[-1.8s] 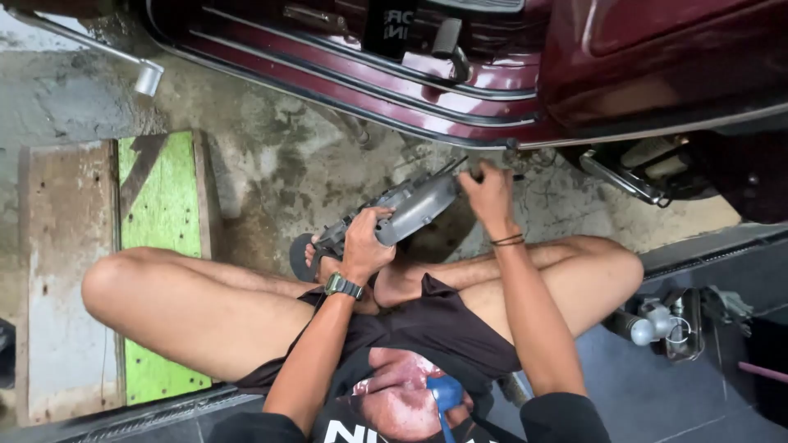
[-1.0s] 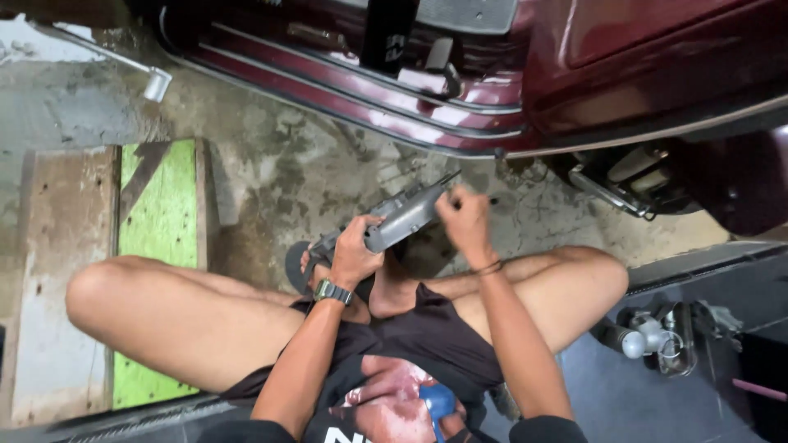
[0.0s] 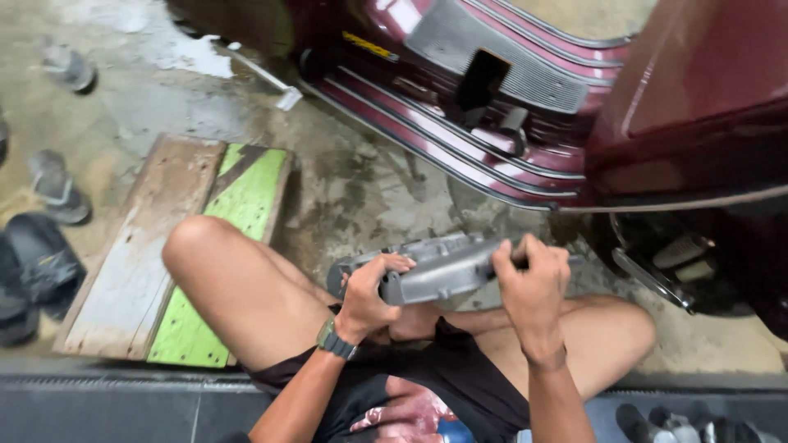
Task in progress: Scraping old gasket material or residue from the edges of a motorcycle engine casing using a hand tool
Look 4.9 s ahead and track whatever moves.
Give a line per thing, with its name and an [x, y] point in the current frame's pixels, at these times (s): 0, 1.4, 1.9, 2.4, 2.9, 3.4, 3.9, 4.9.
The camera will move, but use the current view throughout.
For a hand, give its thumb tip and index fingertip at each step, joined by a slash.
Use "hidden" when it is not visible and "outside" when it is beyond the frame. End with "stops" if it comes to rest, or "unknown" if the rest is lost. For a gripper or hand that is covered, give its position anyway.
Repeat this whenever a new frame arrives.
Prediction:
grey metal engine casing: [433, 271] outside [375, 432] [386, 384] [381, 340] [397, 346] [375, 345] [390, 322]
small black hand brush: [523, 261] [492, 320] [488, 300] [499, 270] [448, 281] [445, 288] [447, 312] [470, 264]
left hand: [413, 289]/[406, 273] outside outside outside [367, 397]/[334, 388] [397, 411]/[363, 385] [378, 408]/[356, 373] [377, 377]/[350, 367]
right hand: [501, 244]/[513, 272] [455, 312]/[485, 330] [455, 285]/[490, 316] [469, 258]/[482, 265] [419, 273]/[444, 289] [416, 284]/[435, 297] [412, 301]/[433, 321] [439, 267]/[465, 277]

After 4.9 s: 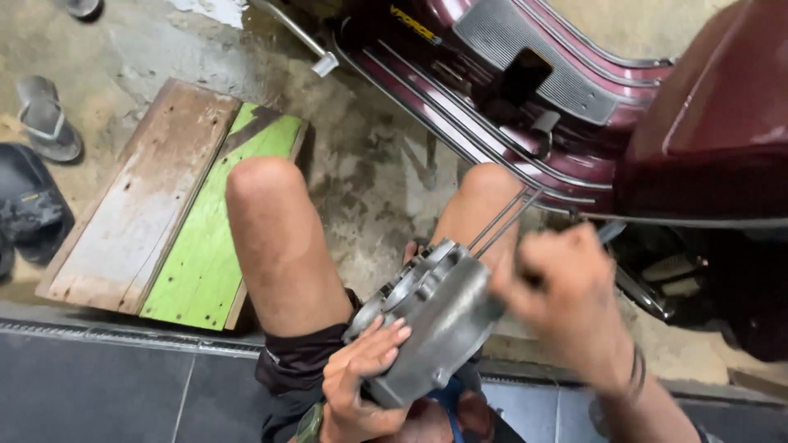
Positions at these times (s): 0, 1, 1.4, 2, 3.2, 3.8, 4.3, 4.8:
grey metal engine casing: [431, 320] [475, 357] [477, 305] [462, 334] [407, 422] [402, 416] [402, 426] [400, 436]
small black hand brush: [532, 273] [594, 300] [613, 305] [537, 357] [481, 433] [476, 386] [488, 368] [517, 392]
left hand: [412, 372]/[391, 359] [446, 408]/[445, 390] [447, 353]/[435, 330] [442, 389]/[426, 368] outside outside/[388, 430] outside/[385, 440] outside
right hand: [497, 273]/[528, 284] [565, 293]/[578, 304] [584, 282]/[592, 311] [536, 365]/[515, 338] [475, 394]/[472, 415] [430, 388]/[441, 398] [463, 353]/[472, 369] [489, 374]/[509, 398]

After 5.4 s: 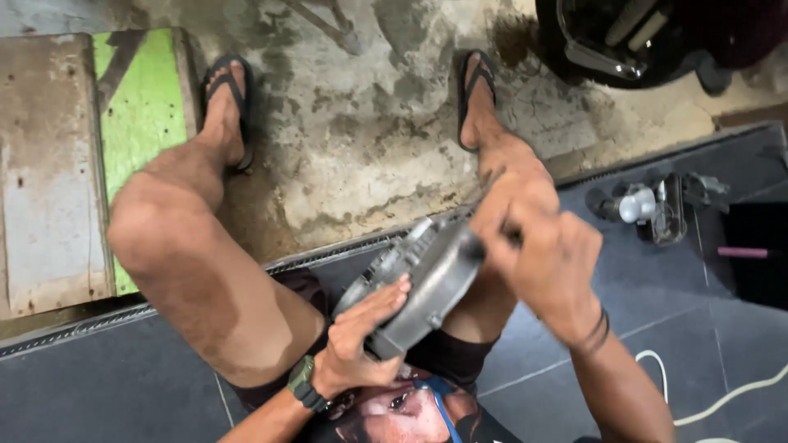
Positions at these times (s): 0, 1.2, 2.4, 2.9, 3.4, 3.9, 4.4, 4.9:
grey metal engine casing: [419, 283] [419, 272] [476, 350] outside [469, 312] [415, 257] [418, 264] [431, 266]
small black hand brush: [511, 236] [502, 239] [511, 442] outside [471, 209] [500, 162] [460, 236] [456, 236]
left hand: [399, 341]/[405, 295] [438, 356]/[434, 319] [500, 289]/[542, 218] outside/[493, 340] [414, 333]/[414, 288] [381, 295]/[353, 251] [387, 320]/[360, 274] [372, 310]/[377, 281]
right hand: [493, 215]/[515, 235] [459, 236]/[477, 250] [513, 390]/[496, 371] outside [450, 274]/[431, 257] [496, 178]/[485, 145] [460, 249]/[453, 211] [449, 248]/[449, 224]

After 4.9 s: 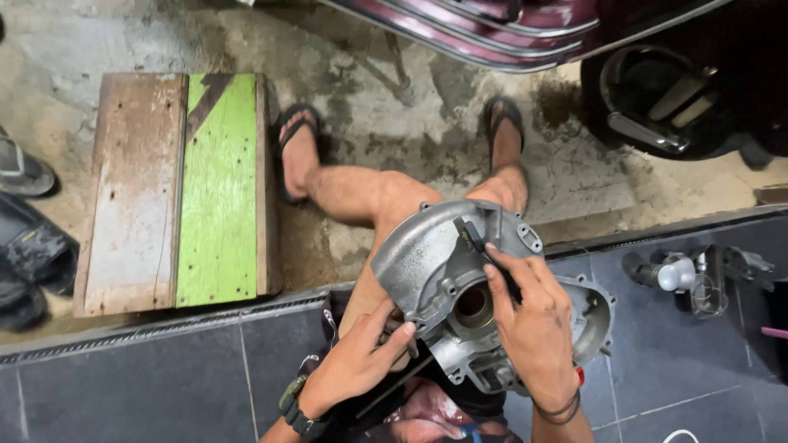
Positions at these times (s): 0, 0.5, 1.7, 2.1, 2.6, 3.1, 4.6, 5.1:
grey metal engine casing: [468, 293] [469, 295] [475, 275] [472, 279] [459, 295] [459, 294] [472, 283] [457, 298]
small black hand brush: [495, 263] [501, 257] [429, 296] [453, 273] [482, 254] [472, 278] [434, 289] [478, 258]
left hand: [408, 327]/[414, 303] [423, 341]/[416, 308] [416, 346]/[408, 313] [415, 347]/[408, 316] [417, 351]/[414, 325] [419, 350]/[413, 322] [408, 353]/[400, 327] [414, 354]/[408, 327]
right hand: [488, 274]/[489, 252] [488, 257]/[493, 240] [420, 304]/[426, 296] [441, 267]/[453, 271] [465, 253]/[477, 256] [469, 273]/[482, 292] [433, 298]/[424, 284] [469, 251]/[485, 276]

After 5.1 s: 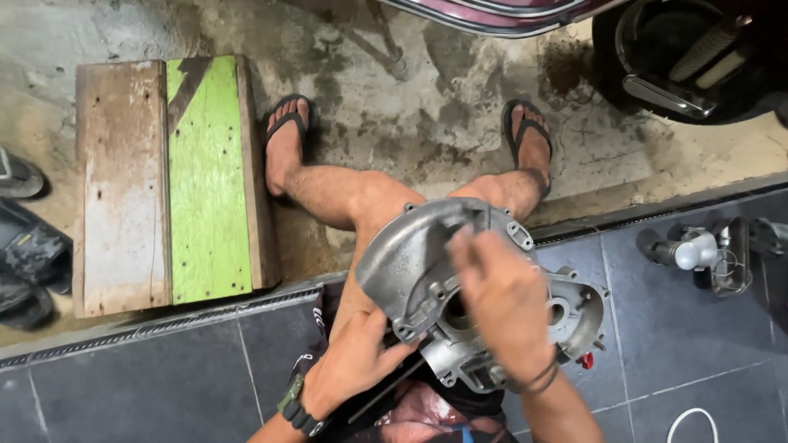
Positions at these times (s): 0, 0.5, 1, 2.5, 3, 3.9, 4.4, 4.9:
small black hand brush: [468, 246] [466, 275] [488, 297] [435, 317] [452, 303] [479, 284] [445, 301] [470, 292]
right hand: [458, 238]/[476, 265] [455, 277]/[461, 260] [494, 320]/[515, 278] [434, 334]/[435, 316] [446, 313]/[451, 304] [462, 279]/[469, 279] [441, 303]/[448, 301] [454, 293]/[453, 292]

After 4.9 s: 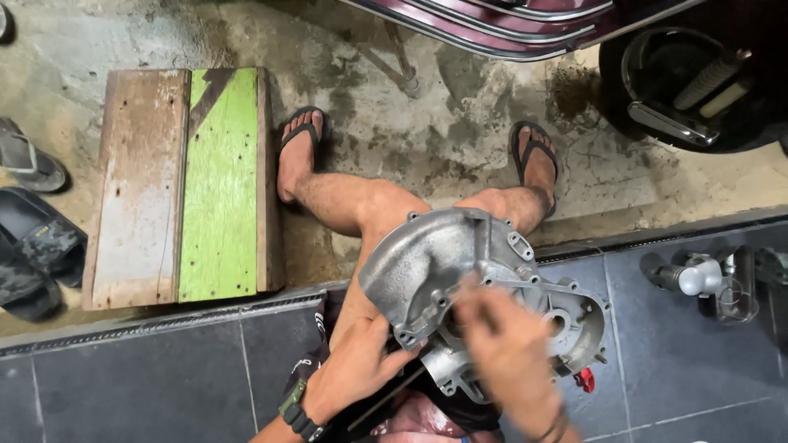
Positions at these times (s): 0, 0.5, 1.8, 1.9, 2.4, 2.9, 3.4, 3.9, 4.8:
small black hand brush: [478, 302] [448, 304] [513, 297] [538, 287] [518, 239] [471, 272] [522, 227] [480, 267] [530, 224]
left hand: [414, 348]/[406, 324] [417, 347]/[409, 322] [419, 343]/[411, 321] [417, 345]/[408, 326] [417, 346]/[406, 326] [417, 347]/[411, 305] [423, 345]/[421, 308] [421, 346]/[416, 305] [424, 339]/[422, 308]
right hand: [462, 303]/[461, 301] [448, 306]/[455, 317] [497, 300]/[512, 284] [525, 292]/[537, 276] [512, 219]/[519, 235] [458, 254]/[466, 263] [523, 213]/[543, 223] [462, 252]/[470, 264] [536, 206]/[546, 221]

